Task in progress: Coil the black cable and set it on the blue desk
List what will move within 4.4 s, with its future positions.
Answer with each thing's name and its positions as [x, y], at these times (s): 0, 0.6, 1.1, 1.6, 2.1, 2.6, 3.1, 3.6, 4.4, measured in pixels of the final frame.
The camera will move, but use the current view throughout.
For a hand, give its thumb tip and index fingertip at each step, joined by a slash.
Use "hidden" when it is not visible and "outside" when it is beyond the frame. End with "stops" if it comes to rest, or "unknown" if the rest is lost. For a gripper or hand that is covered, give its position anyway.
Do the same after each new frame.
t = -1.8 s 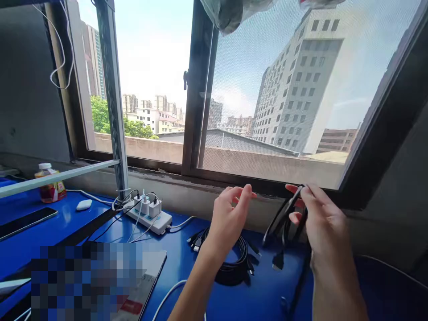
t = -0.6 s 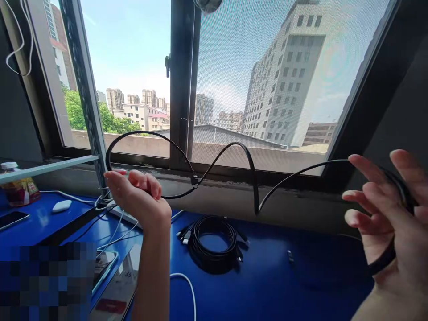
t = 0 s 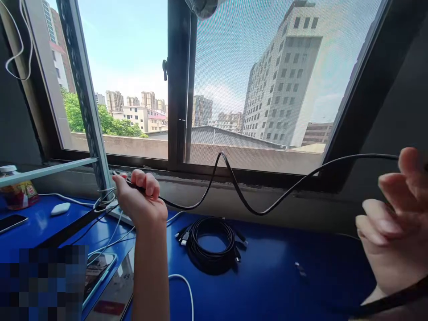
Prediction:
black cable: [244, 192] [250, 210] [230, 196] [265, 199] [263, 200] [251, 205] [257, 185] [237, 176] [232, 187]
left hand: [117, 173]/[129, 179] [216, 160]/[228, 167] [202, 156]/[198, 175] [242, 183]/[203, 145] [233, 174]/[230, 192] [224, 178]/[224, 199] [253, 210]/[270, 226] [216, 173]/[225, 168] [218, 173]/[217, 165]
right hand: outside/[382, 158] [272, 182]/[263, 168] [243, 194]/[253, 157] [281, 185]/[282, 156] [278, 186]/[296, 145] [253, 184]/[252, 173] unknown

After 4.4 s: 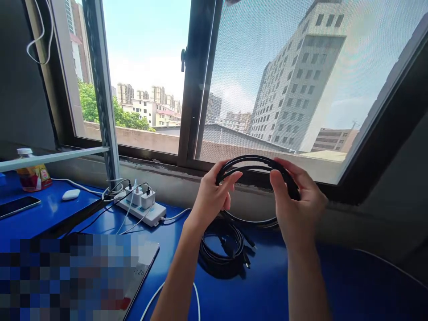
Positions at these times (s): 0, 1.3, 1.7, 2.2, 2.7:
black cable: [257, 189] [259, 194] [247, 198] [243, 205] [225, 236]
left hand: [243, 172]/[239, 164] [223, 160]/[225, 180] [222, 160]/[223, 182] [218, 197]/[223, 190] [207, 230]/[212, 214]
right hand: [270, 169]/[272, 163] [272, 184]/[265, 204] [251, 191]/[270, 154] [248, 184]/[248, 179] [234, 234]/[234, 227]

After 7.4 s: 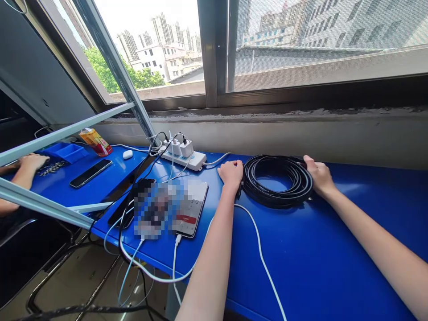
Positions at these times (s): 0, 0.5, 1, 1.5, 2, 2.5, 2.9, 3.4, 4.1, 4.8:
left hand: [236, 161]/[242, 166] [236, 162]/[240, 166] [236, 162]/[241, 166] [245, 157]/[244, 159] [250, 169]/[248, 161] [252, 166]/[247, 158] [251, 164]/[252, 162] stops

